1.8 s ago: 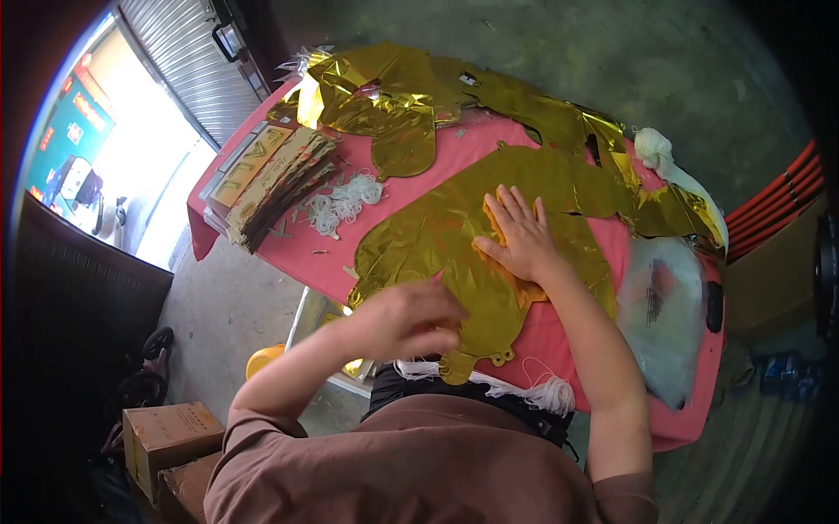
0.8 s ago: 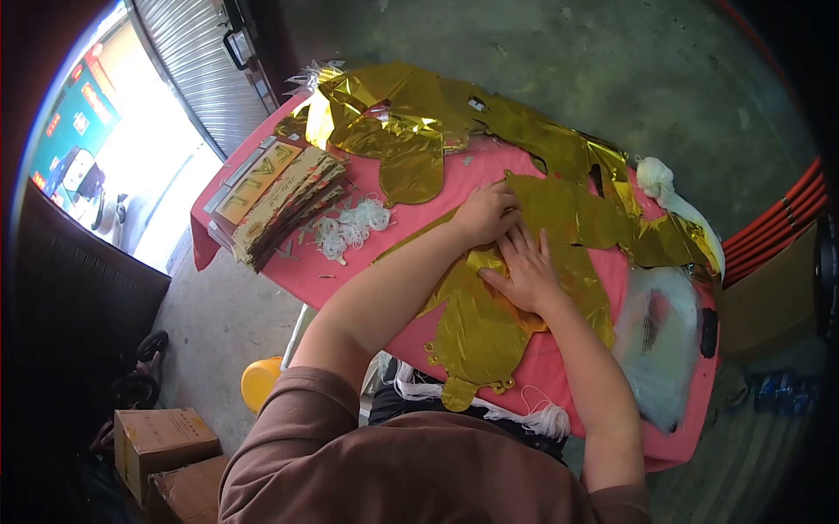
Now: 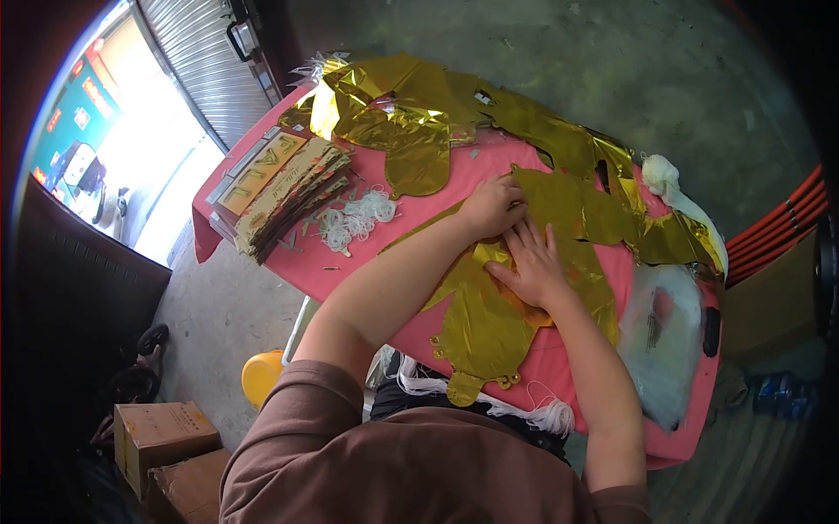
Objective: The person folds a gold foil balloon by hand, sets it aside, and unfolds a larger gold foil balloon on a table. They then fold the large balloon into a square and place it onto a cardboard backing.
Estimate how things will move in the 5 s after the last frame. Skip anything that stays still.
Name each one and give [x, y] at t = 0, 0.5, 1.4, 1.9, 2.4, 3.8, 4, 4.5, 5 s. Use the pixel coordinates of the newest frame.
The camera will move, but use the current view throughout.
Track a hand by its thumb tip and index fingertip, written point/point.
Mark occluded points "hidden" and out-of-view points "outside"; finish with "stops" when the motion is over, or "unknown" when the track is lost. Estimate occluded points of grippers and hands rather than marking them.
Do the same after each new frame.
large gold foil balloon: [499, 262] [499, 263] [500, 262] [499, 260] [500, 260] [517, 255] [507, 260] [504, 262] [517, 258]
left hand: [522, 208]/[521, 204] [521, 208]/[520, 204] [521, 208]/[520, 203] [521, 208]/[520, 204] [521, 208]/[520, 204] [518, 197]/[517, 193] [505, 209]/[502, 203] [469, 255]/[477, 236] [548, 220]/[551, 211]

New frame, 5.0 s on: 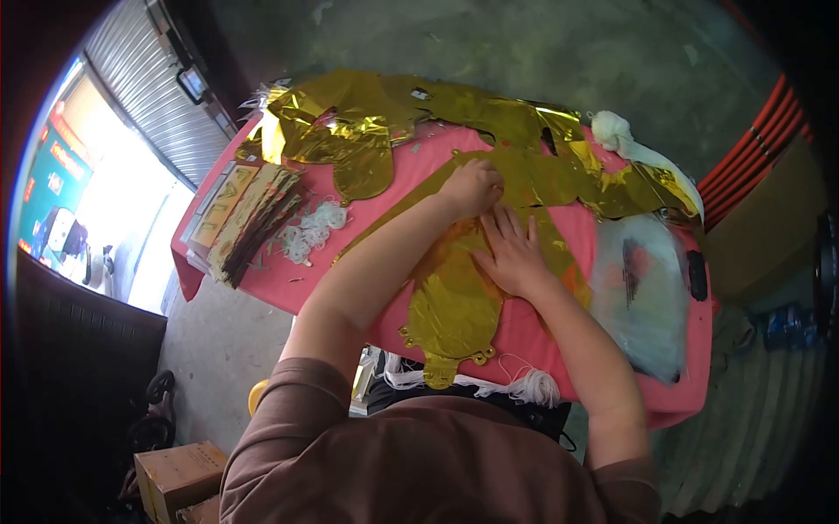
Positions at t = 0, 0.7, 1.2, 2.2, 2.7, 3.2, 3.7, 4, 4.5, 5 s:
large gold foil balloon: [472, 238] [485, 247] [487, 246] [457, 250] [458, 244] [461, 251] [460, 257] [457, 250] stops
left hand: [496, 195]/[498, 187] [505, 199]/[507, 183] [505, 198]/[509, 181] [475, 179]/[481, 174] [474, 185]/[482, 177] [472, 185]/[478, 180] [486, 186]/[485, 177] [492, 182]/[495, 171] [478, 158]/[486, 146] [506, 182]/[509, 165]
right hand: [475, 251]/[488, 209] [542, 230]/[559, 214] [542, 235]/[548, 233] [491, 198]/[507, 178] [500, 168]/[509, 158] [518, 165]/[514, 154] [484, 233]/[505, 202] stops

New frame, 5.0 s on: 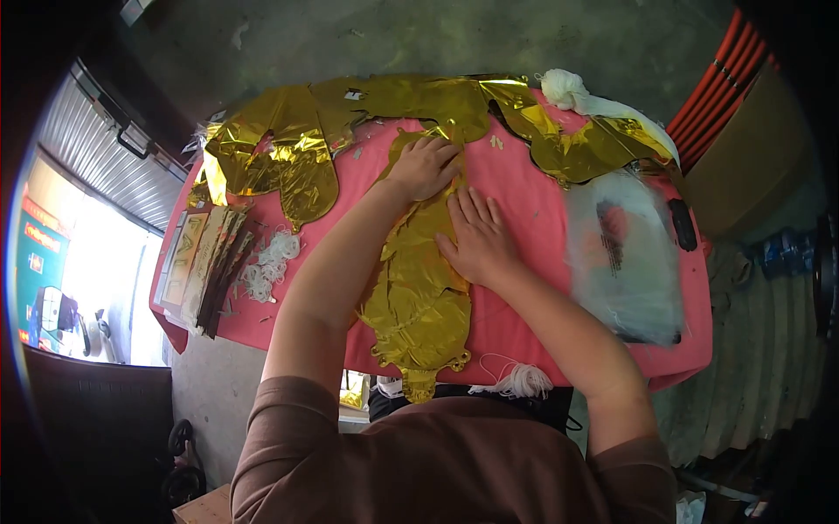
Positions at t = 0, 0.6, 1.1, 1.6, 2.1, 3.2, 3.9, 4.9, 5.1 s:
large gold foil balloon: [417, 246] [413, 248] [409, 245] [413, 251] [414, 252] [405, 256] [402, 269] [420, 265] [421, 265]
left hand: [456, 168]/[457, 149] [458, 173]/[459, 149] [412, 140]/[414, 131] [454, 160]/[457, 144] [462, 167]/[462, 145] [378, 225]/[374, 201] [343, 300]/[330, 273] [390, 277]/[400, 242] [392, 282]/[401, 242]

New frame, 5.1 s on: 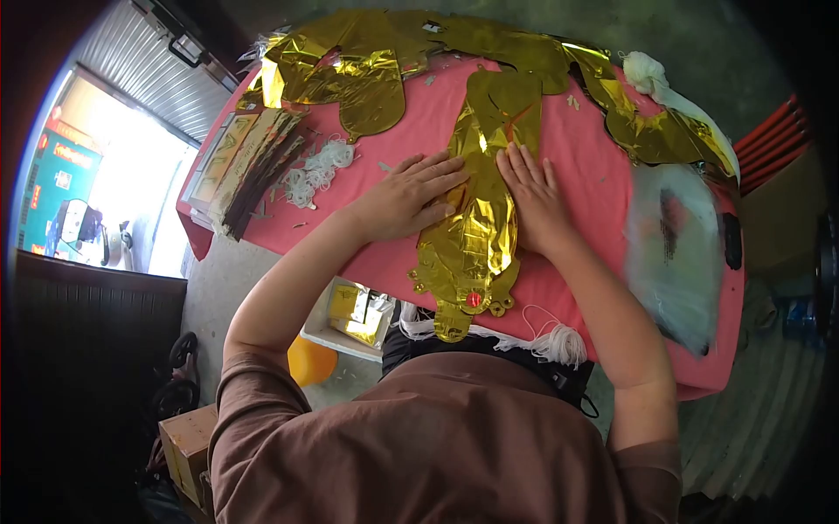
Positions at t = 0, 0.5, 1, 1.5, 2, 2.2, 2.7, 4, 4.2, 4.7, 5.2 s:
large gold foil balloon: [480, 199] [479, 194] [479, 195] [478, 198] [479, 198] [477, 197] [478, 196] [481, 192] [480, 191] [501, 134] [495, 139]
left hand: [447, 208]/[466, 170] [446, 209]/[463, 172] [446, 212]/[465, 174] [461, 179]/[476, 148] [460, 174]/[473, 136] [427, 185]/[449, 157] [433, 188]/[451, 174] [435, 183]/[454, 173] [434, 184]/[449, 175] [447, 156]/[443, 162] [452, 156]/[451, 153]
right hand: [502, 209]/[504, 148] [500, 187]/[500, 147] [495, 190]/[495, 149] [492, 200]/[494, 156] [491, 199]/[494, 156] [493, 200]/[494, 156] [497, 199]/[496, 157] [539, 182]/[525, 143] [533, 205]/[509, 178] [516, 160]/[512, 163] [523, 165]/[534, 150]

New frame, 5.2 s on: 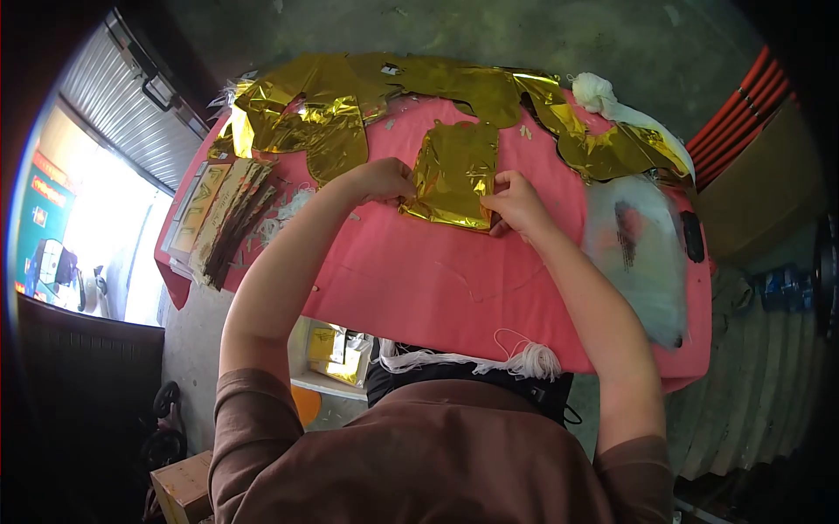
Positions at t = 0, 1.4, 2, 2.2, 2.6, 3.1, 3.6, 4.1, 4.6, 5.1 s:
large gold foil balloon: [454, 178] [455, 165] [449, 174] [448, 174] [450, 178] [452, 177] [454, 174] [454, 176] [451, 178] [456, 211]
left hand: [415, 198]/[413, 194] [445, 235]/[458, 200] [391, 190]/[402, 171] [395, 196]/[408, 177] [405, 197]/[417, 186] [419, 184]/[417, 167] [421, 174]/[416, 155] [424, 177]/[413, 165] [427, 170]/[414, 168] [418, 202]/[405, 199]
right hand: [481, 200]/[491, 184] [450, 215]/[461, 177] unknown

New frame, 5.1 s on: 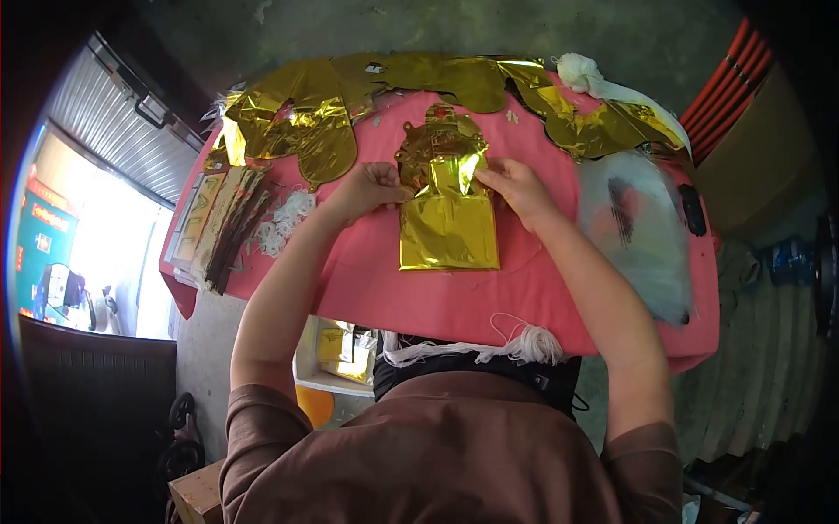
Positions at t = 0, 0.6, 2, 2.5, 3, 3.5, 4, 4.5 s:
large gold foil balloon: [446, 199] [446, 211] [443, 215] [441, 217] [444, 244] stops
left hand: [407, 193]/[393, 191] [400, 196]/[405, 193] [400, 204]/[396, 203] [407, 200]/[392, 202] [396, 211]/[401, 205] [415, 230]/[430, 200] [429, 267]/[439, 242] [430, 267]/[441, 243]
right hand: [479, 168]/[484, 165] [474, 185]/[477, 191] [481, 196]/[481, 196] [475, 196]/[481, 201] [484, 209]/[478, 202] [483, 217]/[487, 217] [504, 212]/[494, 202] [454, 241]/[450, 200]

